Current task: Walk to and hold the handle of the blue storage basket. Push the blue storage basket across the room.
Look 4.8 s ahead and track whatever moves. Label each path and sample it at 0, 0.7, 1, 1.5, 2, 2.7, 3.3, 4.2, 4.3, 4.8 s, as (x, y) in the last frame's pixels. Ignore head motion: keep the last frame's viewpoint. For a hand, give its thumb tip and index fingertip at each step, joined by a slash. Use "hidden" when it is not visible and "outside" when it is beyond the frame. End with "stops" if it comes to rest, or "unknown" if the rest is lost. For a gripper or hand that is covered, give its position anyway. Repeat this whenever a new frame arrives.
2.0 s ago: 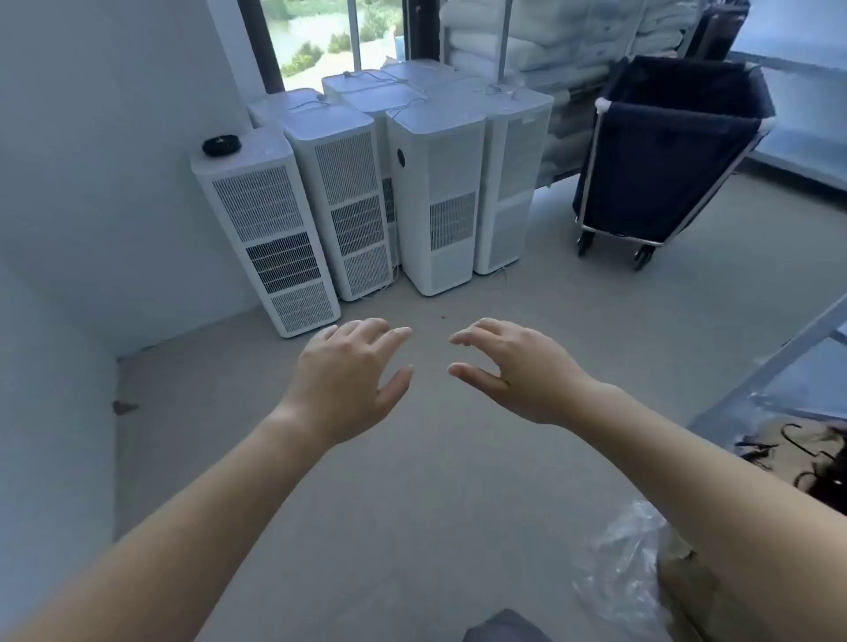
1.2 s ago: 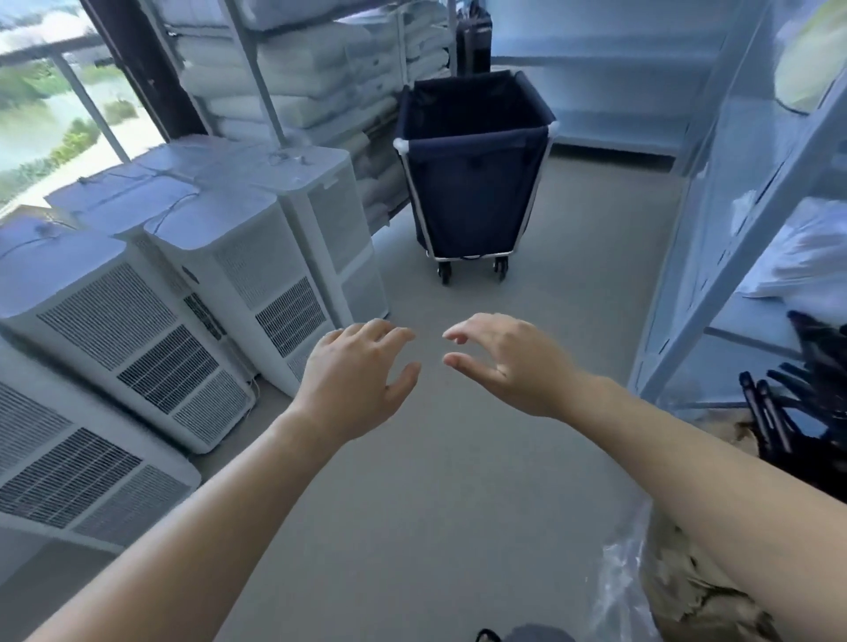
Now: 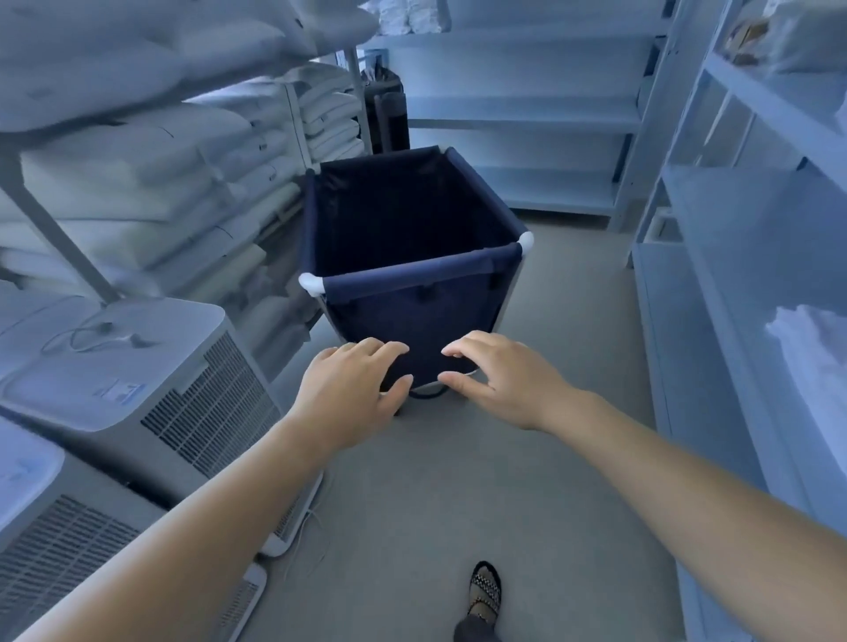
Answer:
navy blue wheeled storage basket: (413, 262) (413, 262) (413, 262) (401, 263) (398, 269) (397, 277) (395, 289) (416, 309) (420, 311) (432, 321)
left hand: (408, 372)/(404, 342) (432, 259)/(430, 251) (423, 243)/(421, 238) (419, 262)/(417, 254) (421, 268)/(421, 268) (435, 284)/(426, 283) (450, 307)/(443, 306) (459, 351)/(458, 341) (459, 356)/(459, 346) (460, 392)/(459, 376)
right hand: (441, 372)/(444, 354) (447, 256)/(448, 256) (438, 240)/(442, 241) (430, 255)/(434, 252) (448, 263)/(442, 258) (481, 273)/(471, 270) (500, 295)/(494, 292) (521, 337)/(525, 329) (523, 343)/(527, 335) (535, 379)/(537, 369)

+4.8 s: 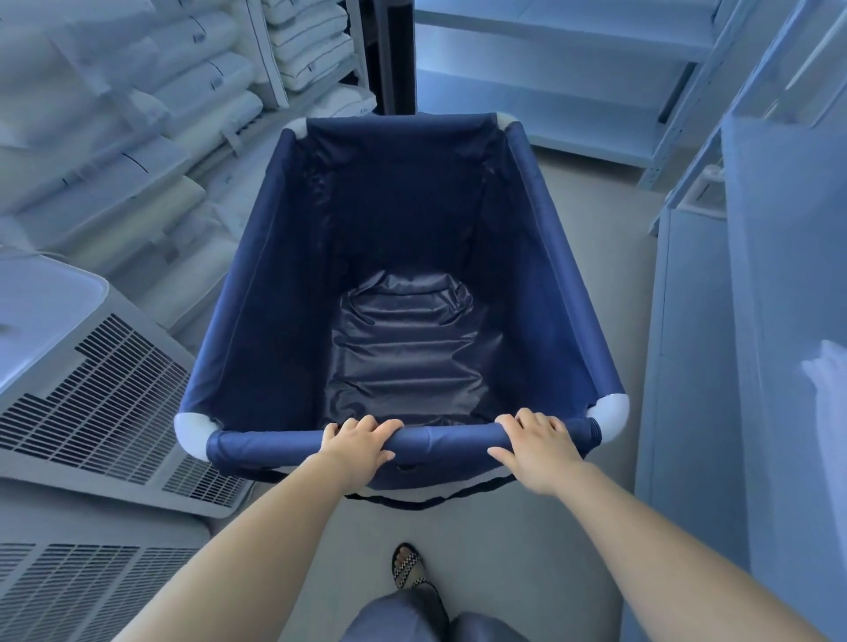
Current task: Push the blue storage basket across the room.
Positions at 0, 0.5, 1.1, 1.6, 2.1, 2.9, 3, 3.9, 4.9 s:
navy blue wheeled storage basket: (404, 294) (406, 357) (356, 421) (318, 516) outside outside outside hidden hidden
left hand: (389, 445)/(395, 417) (340, 507)/(351, 473) (285, 582)/(298, 544) outside/(254, 613) outside outside outside outside unknown
right hand: (489, 441)/(498, 419) (453, 525)/(467, 481) (397, 622)/(439, 584) outside outside outside outside unknown

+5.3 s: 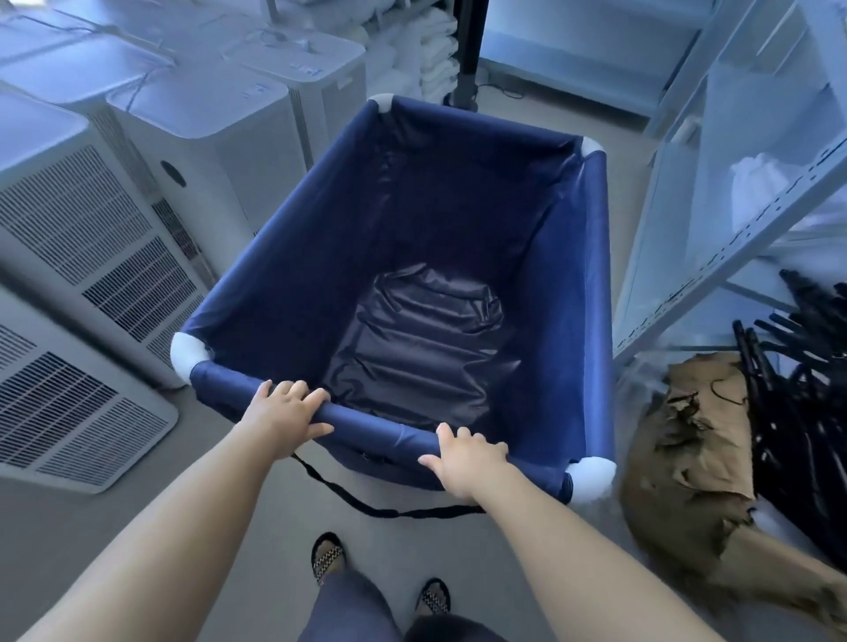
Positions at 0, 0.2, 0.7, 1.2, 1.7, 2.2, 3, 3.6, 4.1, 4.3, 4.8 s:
navy blue wheeled storage basket: (430, 289) (420, 305) (393, 340) (398, 378) (419, 434) (412, 504) outside outside outside outside outside
left hand: (332, 420)/(324, 395) (330, 447)/(319, 422) (330, 516)/(317, 487) (339, 578)/(318, 543) outside outside outside outside outside outside outside
right hand: (424, 454)/(446, 433) (428, 475)/(448, 452) (441, 529)/(461, 499) (463, 576)/(475, 537) outside/(504, 600) outside outside outside outside outside outside

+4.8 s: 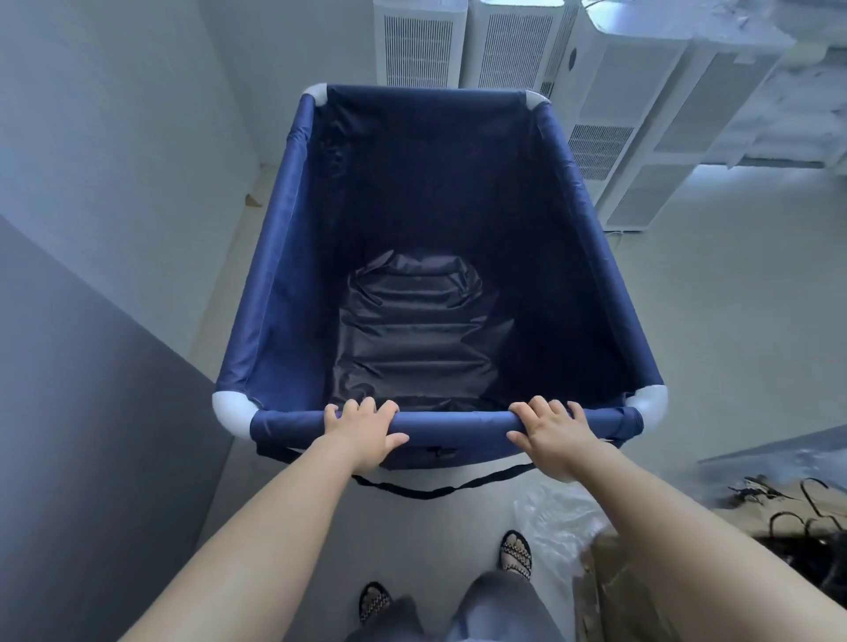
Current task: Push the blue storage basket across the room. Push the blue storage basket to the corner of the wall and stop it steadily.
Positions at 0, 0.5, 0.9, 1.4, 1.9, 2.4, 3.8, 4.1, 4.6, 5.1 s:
navy blue wheeled storage basket: (434, 271) (447, 265) (456, 272) (451, 285) (419, 265) (385, 228) (329, 127) (319, 114) (296, 89) (288, 80)
left hand: (402, 430)/(387, 413) (415, 420)/(393, 405) (434, 434)/(407, 416) (451, 450)/(432, 447) (443, 420)/(418, 416) (407, 371)/(401, 347) (338, 239)/(329, 229) (326, 219)/(321, 213) (309, 187)/(307, 180) (303, 181)/(294, 172)
right hand: (510, 427)/(510, 408) (517, 410)/(512, 393) (539, 417)/(522, 395) (525, 431)/(529, 410) (502, 396)/(505, 374) (474, 346)/(476, 327) (395, 221)/(400, 216) (383, 204)/(389, 199) (359, 171)/(366, 170) (347, 159)/(356, 156)

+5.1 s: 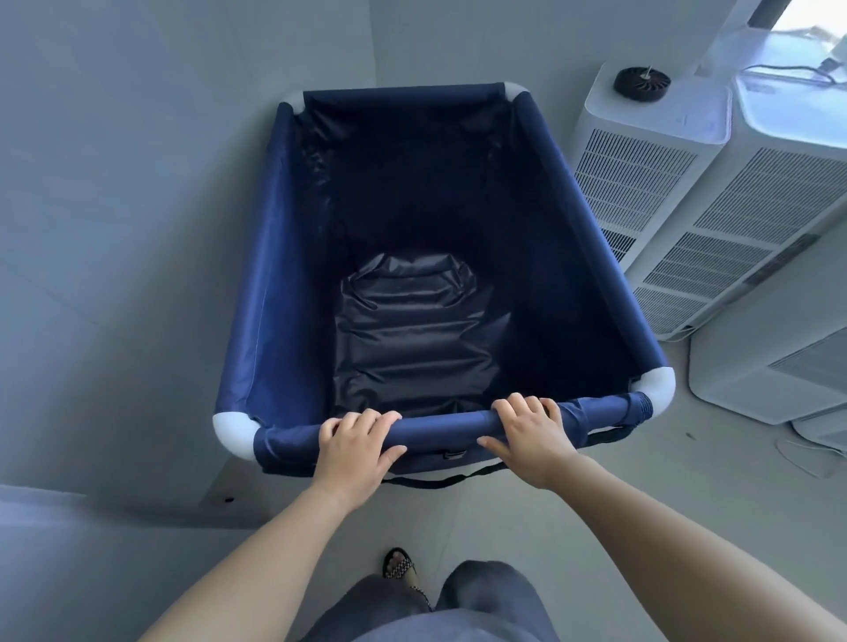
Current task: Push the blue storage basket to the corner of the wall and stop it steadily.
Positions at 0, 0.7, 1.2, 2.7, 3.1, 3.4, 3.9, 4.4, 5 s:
navy blue wheeled storage basket: (429, 275) (440, 235) (449, 219) (447, 402) (471, 445) (508, 476) (552, 523) (554, 537) (520, 525)
left hand: (400, 449)/(393, 420) (422, 386)/(407, 373) (423, 358)/(408, 350) (478, 629)/(470, 574) outside/(494, 627) outside outside outside outside
right hand: (479, 432)/(494, 410) (486, 382)/(493, 367) (480, 360)/(488, 348) (558, 580)/(566, 534) (596, 633)/(593, 578) outside/(619, 622) outside outside outside

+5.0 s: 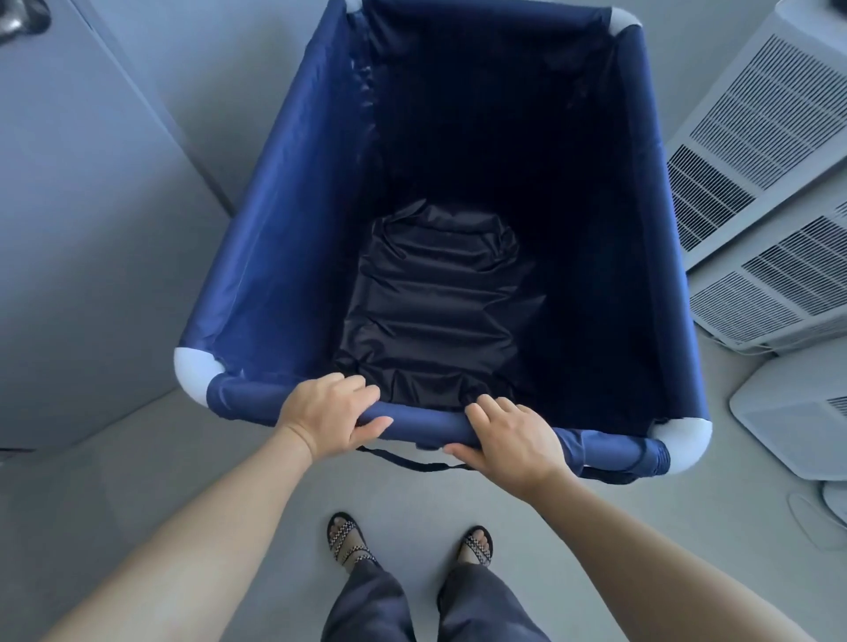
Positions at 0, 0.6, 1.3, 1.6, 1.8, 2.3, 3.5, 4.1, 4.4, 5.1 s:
navy blue wheeled storage basket: (461, 232) (458, 195) (484, 132) (502, 100) (512, 85) (530, 45) outside outside outside outside
left hand: (384, 414)/(352, 414) (391, 382)/(360, 359) (407, 290)/(382, 267) (417, 250)/(397, 226) (423, 230)/(405, 206) (442, 182)/(426, 155) (472, 108)/(461, 85) (481, 96)/(470, 88) (480, 97)/(476, 92) (479, 100)/(478, 96)
right hand: (447, 444)/(478, 430) (448, 393)/(482, 377) (458, 303)/(488, 293) (464, 263)/(494, 254) (470, 240)/(499, 234) (487, 189)/(516, 186) (509, 122)/(535, 119) (509, 121)/(535, 120) (508, 113)/(532, 119) (517, 122)/(537, 128)

